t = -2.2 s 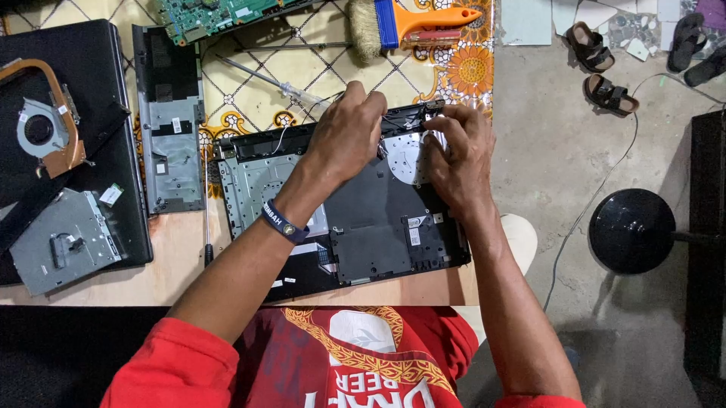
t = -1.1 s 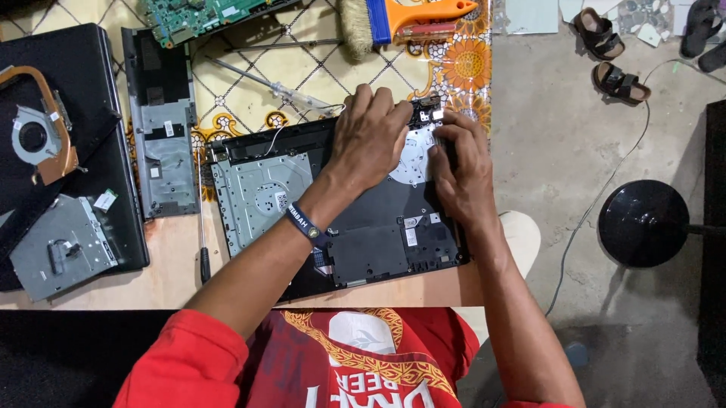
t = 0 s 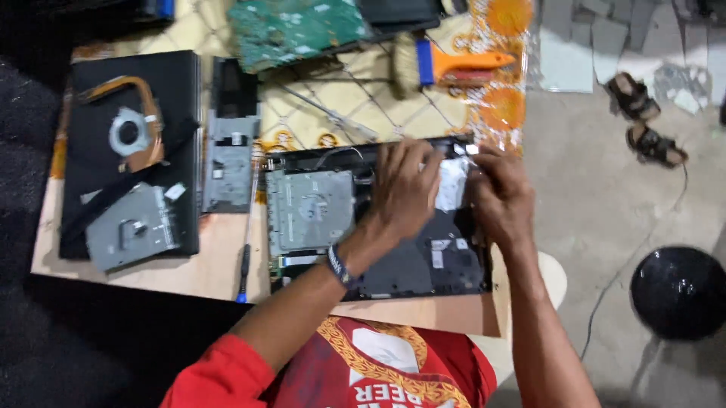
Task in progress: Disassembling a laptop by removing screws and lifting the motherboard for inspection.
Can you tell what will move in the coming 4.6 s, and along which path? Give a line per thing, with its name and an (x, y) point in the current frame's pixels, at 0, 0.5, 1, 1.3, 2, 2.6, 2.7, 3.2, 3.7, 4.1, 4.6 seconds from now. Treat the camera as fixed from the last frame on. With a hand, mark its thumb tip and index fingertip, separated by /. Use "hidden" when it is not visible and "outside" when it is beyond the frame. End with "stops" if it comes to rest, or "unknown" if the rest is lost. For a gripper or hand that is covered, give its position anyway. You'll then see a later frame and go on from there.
clear-handled screwdriver: (331, 116) (343, 115) (595, 35) outside (476, 136) (469, 131) (466, 130) (460, 119) (456, 111) (454, 118) (442, 134)
left hand: (436, 176)/(440, 163) (326, 265)/(329, 262) (386, 224)/(390, 217) (422, 159)/(422, 160) (429, 151)/(428, 149) (435, 152)/(432, 142) (432, 150)/(433, 142) (430, 150)/(430, 154) (430, 150)/(423, 154) (407, 158)/(406, 159) (406, 165)/(406, 162)
right hand: (480, 179)/(475, 164) (364, 116)/(380, 114) (710, 131)/(670, 120) outside (500, 152)/(521, 135) (493, 149)/(513, 133) (489, 146)/(508, 130) (480, 130)/(492, 111) (465, 126)/(476, 103) (474, 131)/(490, 114) (462, 157)/(476, 137)

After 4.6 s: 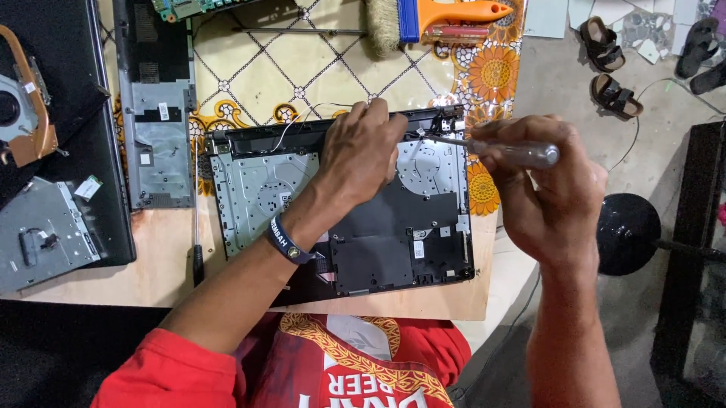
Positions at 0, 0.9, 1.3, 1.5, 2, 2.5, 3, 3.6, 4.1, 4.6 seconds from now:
clear-handled screwdriver: (485, 147) (473, 157) (477, 154) (479, 152) (482, 157) (458, 160) (459, 162) (466, 165) (487, 198) (537, 233)
left hand: (388, 139)/(390, 136) (391, 140)/(389, 146) (376, 144)/(383, 139) (372, 133)/(379, 130) (375, 141)/(379, 136) (374, 141)/(374, 140) (375, 140)/(376, 142) (363, 173)/(373, 137) (362, 164)/(369, 145) (377, 128)/(380, 131)
right hand: (482, 157)/(509, 136) (464, 166)/(494, 153) (468, 160)/(497, 148) (475, 157)/(504, 144) (482, 166)/(517, 149) (450, 167)/(479, 160) (449, 169)/(478, 161) (463, 169)/(487, 151) (489, 202)/(509, 192) (558, 246)/(573, 235)

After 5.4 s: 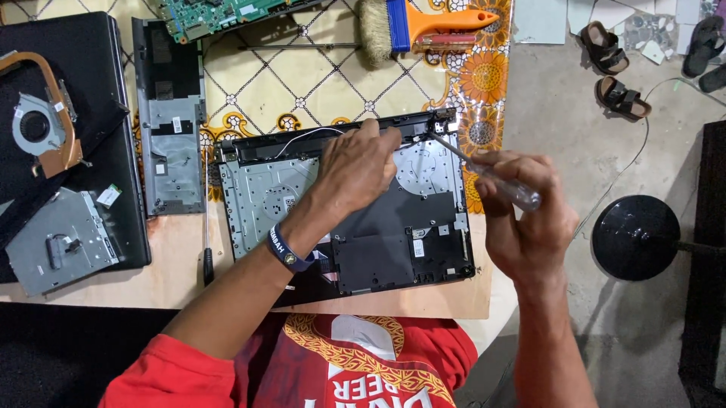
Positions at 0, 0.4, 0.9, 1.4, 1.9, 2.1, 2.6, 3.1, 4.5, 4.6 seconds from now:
clear-handled screwdriver: (485, 171) (502, 173) (503, 168) (492, 165) (483, 155) (482, 145) (478, 149) (463, 154) stops
left hand: (386, 160)/(388, 149) (389, 140)/(386, 141) (389, 141)/(390, 138) (393, 145)/(393, 139) (392, 144)/(392, 142) (388, 142)/(388, 141) (382, 127)/(383, 136) (385, 129)/(384, 134) (387, 133)/(384, 136) (388, 135)/(387, 135)
right hand: (476, 180)/(500, 173) (497, 187)/(522, 178) (494, 181)/(526, 168) (482, 173)/(507, 163) (482, 162)/(498, 148) (482, 148)/(498, 130) (477, 157)/(489, 135) (471, 164)/(479, 145) (457, 167)/(477, 155) (456, 167)/(477, 157)

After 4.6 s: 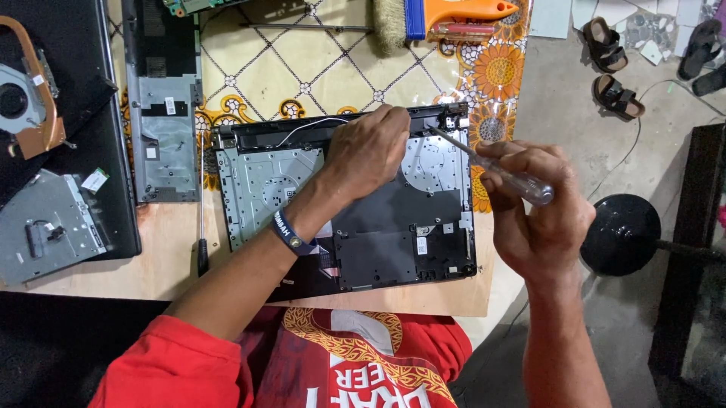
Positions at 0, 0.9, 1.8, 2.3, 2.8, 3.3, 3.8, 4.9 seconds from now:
clear-handled screwdriver: (488, 164) (475, 181) (484, 179) (485, 169) (503, 119) (509, 115) (510, 119) (503, 154)
left hand: (400, 128)/(399, 128) (388, 126)/(391, 137) (392, 128)/(390, 134) (387, 141)/(395, 137) stops
right hand: (482, 173)/(509, 166) (467, 190)/(488, 183) (475, 185)/(500, 180) (475, 180)/(499, 172) (507, 105)/(529, 96) (527, 104)/(545, 101) (534, 107)/(552, 101) (517, 152)/(523, 146)

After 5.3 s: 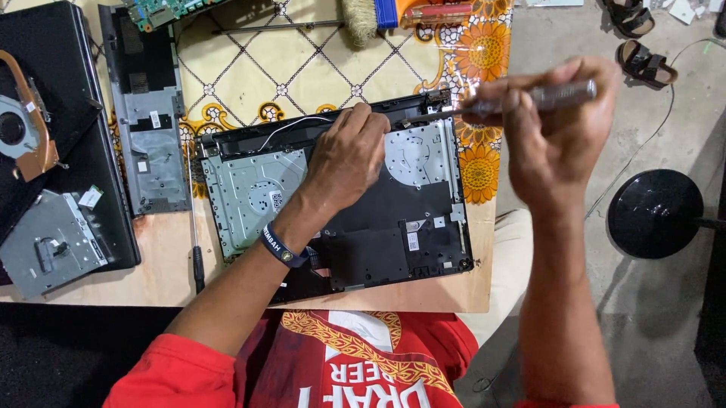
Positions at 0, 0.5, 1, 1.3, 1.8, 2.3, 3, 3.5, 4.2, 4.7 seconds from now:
clear-handled screwdriver: (490, 107) (477, 67) (449, 66) (438, 57) (435, 42) (501, 63) (444, 129) (438, 135) (421, 135) (406, 135)
left hand: (378, 137)/(382, 129) (376, 140)/(381, 128) (378, 136)/(381, 126) (375, 144)/(384, 125) (378, 136)/(365, 149) (360, 123)/(366, 128) (364, 131)/(362, 144) (365, 148)/(363, 150) stops
right hand: (520, 80)/(548, 76) (493, 56)/(512, 22) (453, 63)/(471, 16) (453, 41)/(437, 28) outside/(425, 31) (527, 24)/(551, 3) (440, 123)/(469, 112) (430, 133)/(456, 121) (415, 128)/(436, 119) (396, 134)/(413, 120)

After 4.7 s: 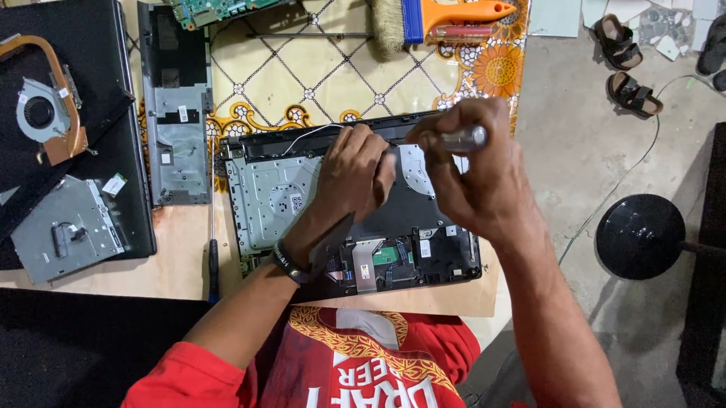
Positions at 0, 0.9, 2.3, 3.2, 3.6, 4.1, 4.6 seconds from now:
clear-handled screwdriver: (440, 141) (492, 147) (438, 97) (453, 81) (428, 87) (584, 114) (483, 148)
left hand: (385, 155)/(384, 157) (385, 156)/(386, 149) (381, 161)/(388, 140) (385, 155)/(386, 139) (383, 157)/(387, 139) (402, 167)/(389, 148) (401, 160)/(388, 153)
right hand: (428, 140)/(451, 126) (503, 138)/(529, 135) (436, 88)/(448, 73) (454, 68)/(471, 53) (417, 85)/(433, 57) (613, 97)/(650, 86) (469, 166)/(488, 157)

